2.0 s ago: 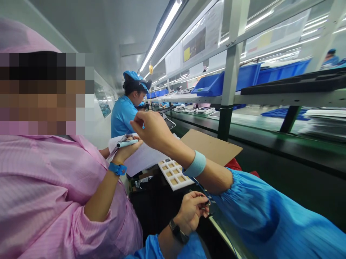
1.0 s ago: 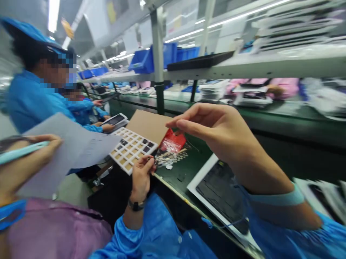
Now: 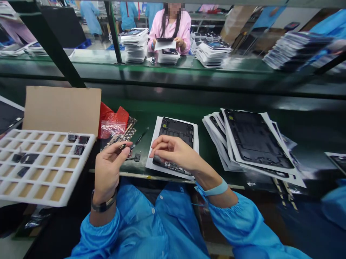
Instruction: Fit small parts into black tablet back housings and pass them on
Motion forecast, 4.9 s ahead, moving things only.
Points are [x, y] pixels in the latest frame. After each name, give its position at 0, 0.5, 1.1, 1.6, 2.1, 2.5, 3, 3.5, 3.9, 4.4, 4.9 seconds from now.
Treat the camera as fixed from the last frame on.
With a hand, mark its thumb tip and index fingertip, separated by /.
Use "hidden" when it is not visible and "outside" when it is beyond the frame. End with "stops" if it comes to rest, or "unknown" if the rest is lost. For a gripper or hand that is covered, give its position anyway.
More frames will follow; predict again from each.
small circuit board with black flex cable: [131, 146] [139, 146] [141, 149] [150, 152] [153, 159] [158, 160] [169, 161] [167, 148] [176, 142] [183, 156] [183, 162]
left hand: [130, 147]/[129, 142] [137, 148]/[137, 144] [142, 150]/[140, 143] [149, 155]/[151, 152] [152, 162]/[155, 162] [156, 163]/[159, 164] [165, 165]/[169, 165] [168, 152]/[162, 150] [175, 143]/[164, 142] [178, 156]/[174, 155] [177, 160]/[177, 162]
right hand: [154, 154]/[153, 149] [156, 150]/[154, 150] [161, 147]/[162, 151] [156, 154]/[157, 158] [161, 160]/[160, 165] [163, 161]/[162, 166] [170, 164]/[171, 168] [198, 150]/[192, 152] [174, 158]/[174, 146] [190, 160]/[187, 155] [196, 171]/[188, 167]

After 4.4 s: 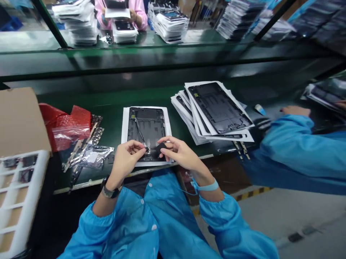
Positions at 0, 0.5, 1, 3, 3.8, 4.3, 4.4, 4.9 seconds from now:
small circuit board with black flex cable: [147, 150] [152, 154] [154, 155] [143, 158] [143, 158] hidden hidden hidden
black tablet back housing on white sheet: [218, 107] [218, 107] [218, 107] [223, 104] [195, 114] [147, 135] [148, 135] [146, 137]
left hand: [147, 149]/[144, 148] [149, 151]/[150, 153] [147, 154]/[148, 156] [129, 151]/[130, 151] [172, 123]/[170, 125] [132, 147]/[131, 150] [131, 148]/[130, 151] [120, 155]/[121, 156]
right hand: [159, 150]/[157, 144] [169, 157]/[162, 155] [164, 164]/[162, 156] [251, 112]/[263, 116] [215, 136]/[219, 141] [166, 150]/[172, 157] [166, 151]/[172, 158] [172, 149]/[173, 153]

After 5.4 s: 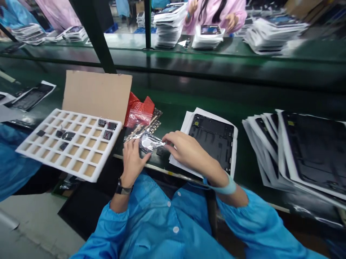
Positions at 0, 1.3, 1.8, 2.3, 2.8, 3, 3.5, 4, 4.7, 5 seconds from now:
small labelled bag of dark parts: [151, 142] [152, 139] [170, 132] [167, 132] [167, 132] [167, 132] [167, 132] [167, 132] [167, 134] [167, 137]
clear zip bag: [140, 119] [140, 119] [140, 119] [140, 119] [140, 119] [137, 115] [175, 98] [173, 114] stops
left hand: [147, 151]/[141, 140] [152, 144]/[151, 138] [167, 136]/[169, 130] [133, 141]/[128, 132] [132, 132]/[134, 132] [130, 123]/[132, 121] [164, 98]/[166, 96] [165, 118]/[165, 116] [160, 138]/[164, 138] [158, 145]/[163, 140]
right hand: [166, 147]/[162, 148] [161, 139]/[159, 140] [182, 122]/[186, 125] [179, 133]/[180, 132] [181, 139]/[182, 139] [184, 140]/[184, 140] [200, 145]/[198, 145] [200, 148]/[198, 147] [182, 144]/[180, 145] [184, 139]/[184, 140]

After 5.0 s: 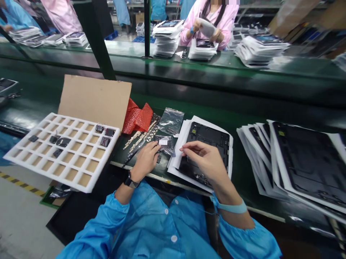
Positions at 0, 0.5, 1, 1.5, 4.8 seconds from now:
bunch of circuit boards with gold flex strips: [143, 139] [138, 138] [138, 135] [137, 137] [188, 140]
left hand: [157, 152]/[161, 148] [133, 153]/[135, 150] [148, 143]/[147, 139] [144, 136]/[145, 137] [155, 149]/[148, 149]
right hand: [183, 149]/[182, 149] [167, 156]/[162, 156] [163, 161]/[159, 162] [159, 162]/[155, 162] [151, 140]/[154, 149]

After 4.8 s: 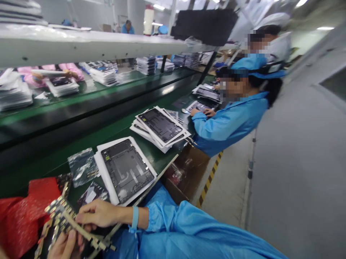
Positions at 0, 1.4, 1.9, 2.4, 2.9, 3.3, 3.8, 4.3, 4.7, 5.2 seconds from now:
bunch of circuit boards with gold flex strips: [70, 219] [73, 225] [72, 228] [74, 229] [76, 226] [77, 227] [76, 227] [77, 226] [76, 226] [70, 218]
left hand: [80, 225]/[77, 228] [66, 224]/[77, 230] [67, 220]/[75, 230] [67, 221]/[77, 224] [65, 223]/[75, 229] [71, 220]/[81, 215] [71, 219]/[78, 223] [73, 219]/[74, 233] [73, 224]/[71, 246] [68, 221]/[71, 226]
right hand: [70, 220]/[82, 223] [68, 214]/[87, 218] [68, 217]/[84, 220] [67, 218]/[84, 220] [69, 218]/[86, 221] [73, 216]/[89, 219] [69, 218]/[88, 220] [74, 216]/[87, 221] [76, 219]/[83, 227] [75, 209]/[83, 216]

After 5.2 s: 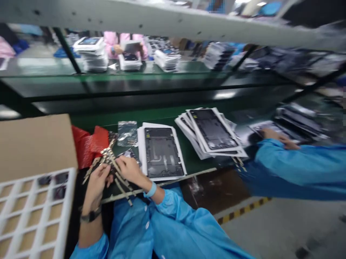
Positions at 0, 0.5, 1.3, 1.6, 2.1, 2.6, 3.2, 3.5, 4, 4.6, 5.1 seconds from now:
bunch of circuit boards with gold flex strips: [113, 165] [111, 169] [117, 165] [117, 164] [117, 166] [120, 165] [120, 169] [119, 170] [118, 171] [116, 171] [106, 175]
left hand: [114, 166]/[111, 170] [110, 162]/[109, 170] [111, 162]/[112, 164] [102, 158]/[107, 159] [113, 161]/[116, 170] [120, 164]/[121, 159] [118, 162]/[116, 171] [117, 164]/[116, 171] [112, 162]/[113, 171] [115, 163]/[117, 171] [96, 163]/[98, 171]
right hand: [116, 160]/[120, 168] [113, 160]/[119, 168] [116, 152]/[122, 163] [116, 152]/[123, 163] [117, 157]/[121, 167] [121, 150]/[126, 161] [118, 155]/[128, 164] [119, 157]/[125, 165] [114, 159]/[125, 167] [117, 162]/[123, 170] [111, 160]/[116, 165]

